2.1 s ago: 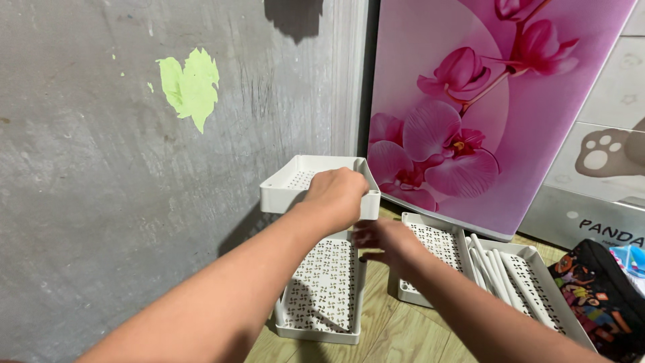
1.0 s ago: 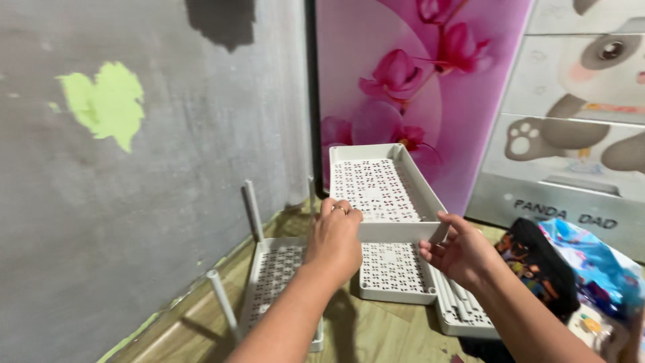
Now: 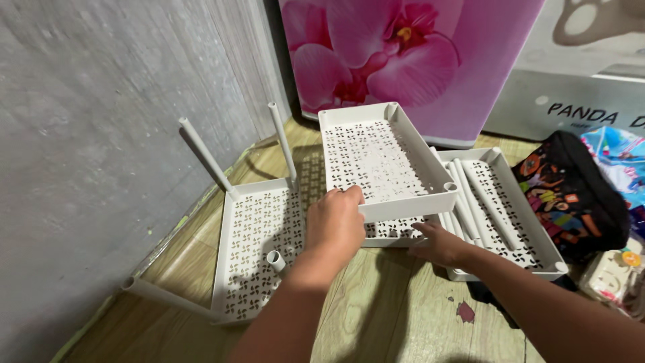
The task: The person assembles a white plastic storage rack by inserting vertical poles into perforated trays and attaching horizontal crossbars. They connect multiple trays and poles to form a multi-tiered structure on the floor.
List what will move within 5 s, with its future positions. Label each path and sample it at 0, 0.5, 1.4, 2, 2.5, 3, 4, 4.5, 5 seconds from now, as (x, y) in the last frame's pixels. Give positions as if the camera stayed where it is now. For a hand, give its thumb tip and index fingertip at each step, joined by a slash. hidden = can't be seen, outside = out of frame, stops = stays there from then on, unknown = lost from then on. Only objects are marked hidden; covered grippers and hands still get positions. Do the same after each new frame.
white perforated plastic tray: (375, 161) (372, 173) (378, 200) (372, 217) (293, 335) stops
white perforated tray with upright poles: (262, 247) (262, 247) (262, 247) (258, 257) (261, 265) (307, 267) (308, 258) (294, 266) (274, 263)
white perforated plastic tray: (391, 228) (383, 255) (394, 276) stops
white plastic pole: (171, 299) (171, 299) (171, 299) (183, 298) (152, 268) (201, 289) (175, 249) (186, 216) (190, 205)
left hand: (358, 212)/(360, 205) (355, 229)/(358, 225) (356, 260)/(368, 255) (333, 272)/(328, 252) (253, 223)/(261, 221) (231, 133)/(229, 128) (293, 165)/(294, 166) (320, 220)/(327, 218) (291, 258)/(288, 248)
right hand: (411, 253)/(415, 225) (390, 303)/(382, 273) (431, 233)/(430, 228) (412, 250)/(416, 228) (367, 239)/(366, 224) (337, 253)/(334, 241) (329, 238)/(337, 232) (341, 182)/(306, 147) (290, 210)/(292, 214)

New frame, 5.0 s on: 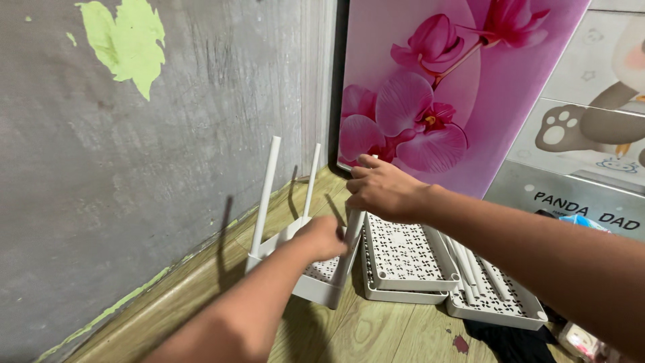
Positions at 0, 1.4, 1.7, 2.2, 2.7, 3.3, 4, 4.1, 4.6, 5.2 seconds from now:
white perforated tray with upright poles: (310, 262) (389, 226) (391, 226) (387, 224) (387, 223) (391, 223) (391, 225) (390, 224) (392, 226) (398, 228)
white plastic pole: (265, 197) (357, 194) (354, 213) (355, 217) (356, 222) (360, 223) (361, 224) (361, 224) (363, 219) (375, 215)
left hand: (341, 250)/(337, 244) (408, 266)/(412, 270) (405, 276)/(407, 274) (403, 296)/(400, 281) (410, 303)/(412, 270) (406, 301)/(414, 272) (411, 306)/(414, 273) (415, 308)/(415, 273) (421, 270)/(410, 258) (387, 218)/(383, 218)
right hand: (358, 207)/(357, 210) (452, 216)/(446, 209) (439, 220)/(434, 231) (430, 222)/(428, 238) (427, 229)/(435, 237) (434, 244)/(441, 251) (436, 251)/(447, 256) (436, 253)/(447, 257) (437, 278)/(445, 284) (391, 281)/(393, 262)

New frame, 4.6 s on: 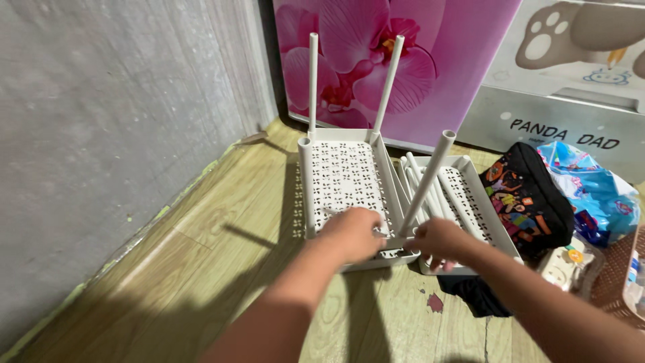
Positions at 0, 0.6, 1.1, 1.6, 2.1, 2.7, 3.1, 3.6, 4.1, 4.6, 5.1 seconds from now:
white perforated tray with upright poles: (348, 190) (355, 193) (367, 203) (373, 201) (374, 200) (375, 205) (375, 200) (371, 204) (367, 196) (367, 203) (363, 190)
white plastic pole: (307, 189) (322, 182) (352, 168) (339, 149) (343, 147) (364, 153) (360, 139) (349, 147) (359, 128) (355, 141) (335, 119)
left hand: (383, 245)/(370, 230) (334, 187)/(329, 186) (360, 171)/(361, 168) (353, 149)/(342, 150) (354, 152)/(347, 147) (373, 153)/(373, 145) (374, 136)/(360, 134) (354, 164)/(358, 154) (369, 149)/(351, 144) (366, 159)/(360, 154) (348, 132)/(344, 133)
right hand: (404, 246)/(414, 250) (349, 260)/(351, 236) (380, 248)/(381, 243) (373, 244)/(375, 245) (380, 244)/(380, 240) (390, 246)/(399, 244) (385, 244)/(389, 244) (380, 247)/(387, 243) (377, 243)/(382, 241) (379, 250)/(382, 247) (383, 223)/(390, 217)

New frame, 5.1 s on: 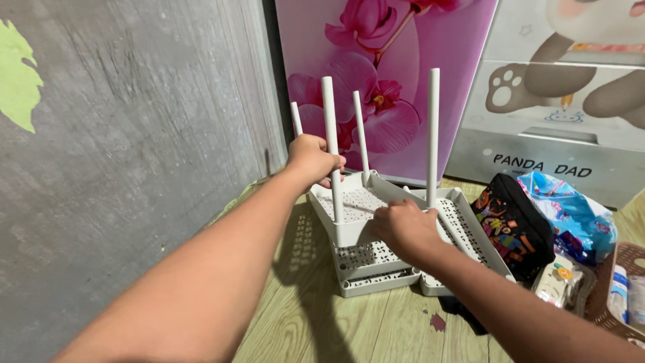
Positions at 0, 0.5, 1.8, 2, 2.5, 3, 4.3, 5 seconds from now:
white perforated tray with upright poles: (358, 205) (337, 197) (215, 85) (216, 79) (240, 91) (202, 85) (230, 92) (250, 142)
white plastic pole: (333, 151) (352, 107) (392, 143) (390, 157) (392, 156) (394, 155) (407, 197) (409, 205)
left hand: (343, 160)/(340, 161) (365, 117)/(349, 115) (272, 140)/(225, 104) (264, 142)/(223, 99) (271, 171)/(237, 119) (255, 155)/(222, 122) (257, 156)/(238, 91) (270, 169)/(257, 123)
right hand: (375, 231)/(381, 227) (344, 176)/(343, 175) (281, 195)/(286, 184) (280, 199)/(291, 187) (265, 223)/(287, 233) (277, 211)/(286, 195) (267, 215)/(273, 208) (277, 230)/(287, 221)

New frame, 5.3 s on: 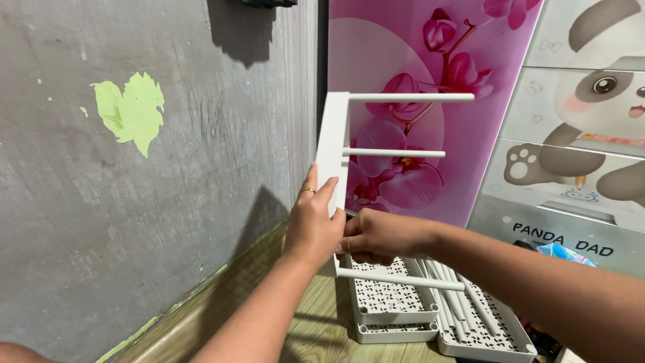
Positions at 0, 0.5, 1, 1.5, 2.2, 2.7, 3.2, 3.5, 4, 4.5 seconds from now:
white perforated tray with upright poles: (332, 182) (338, 168) (333, 168) (336, 220) (334, 224) (330, 225) (325, 208) (322, 206) (316, 214) (322, 242)
white plastic pole: (440, 242) (449, 245) (444, 228) (438, 212) (339, 243) (462, 233) (351, 253) (439, 246) (473, 249) (509, 287)
left hand: (337, 208)/(335, 177) (332, 198)/(331, 165) (330, 197)/(328, 167) (335, 204)/(300, 171) (336, 215)/(320, 187) (332, 213)/(317, 190) (327, 215)/(320, 192) (321, 207)/(311, 187) (304, 205)/(286, 193) (308, 235)/(293, 229)
right hand: (337, 247)/(348, 261) (334, 238)/(338, 241) (334, 236)/(342, 245) (336, 239)/(341, 232) (341, 247)/(356, 254) (341, 247)/(348, 245) (367, 254)/(370, 256) (379, 235)/(368, 231) (446, 205)/(444, 205) (493, 252)/(492, 256)

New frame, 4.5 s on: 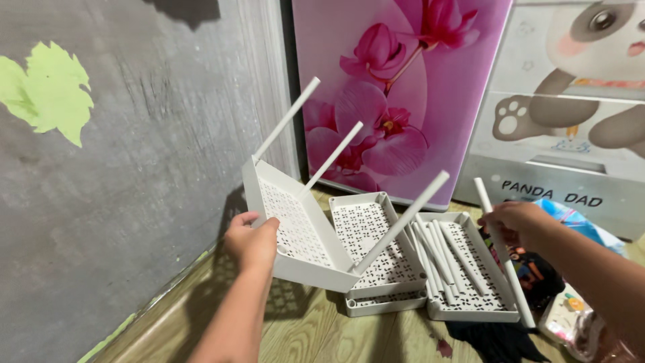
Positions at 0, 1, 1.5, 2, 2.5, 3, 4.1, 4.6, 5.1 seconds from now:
white perforated tray with upright poles: (293, 228) (311, 205) (293, 205) (308, 201) (336, 269) (283, 253) (274, 225) (352, 203) (346, 225)
left hand: (275, 222)/(258, 216) (286, 197)/(271, 193) (266, 164)/(256, 165) (322, 196)/(298, 143) (318, 256)/(331, 189) (271, 230)/(294, 195) (267, 213)/(280, 185) (355, 206)/(360, 176) (346, 219)/(353, 199)
right hand: (486, 217)/(485, 220) (444, 199)/(447, 203) (370, 233)/(364, 221) (351, 204)/(341, 198) (369, 204)/(365, 189) (356, 212)/(335, 195) (341, 184)/(329, 177) (439, 173)/(417, 161) (409, 196)/(403, 188)

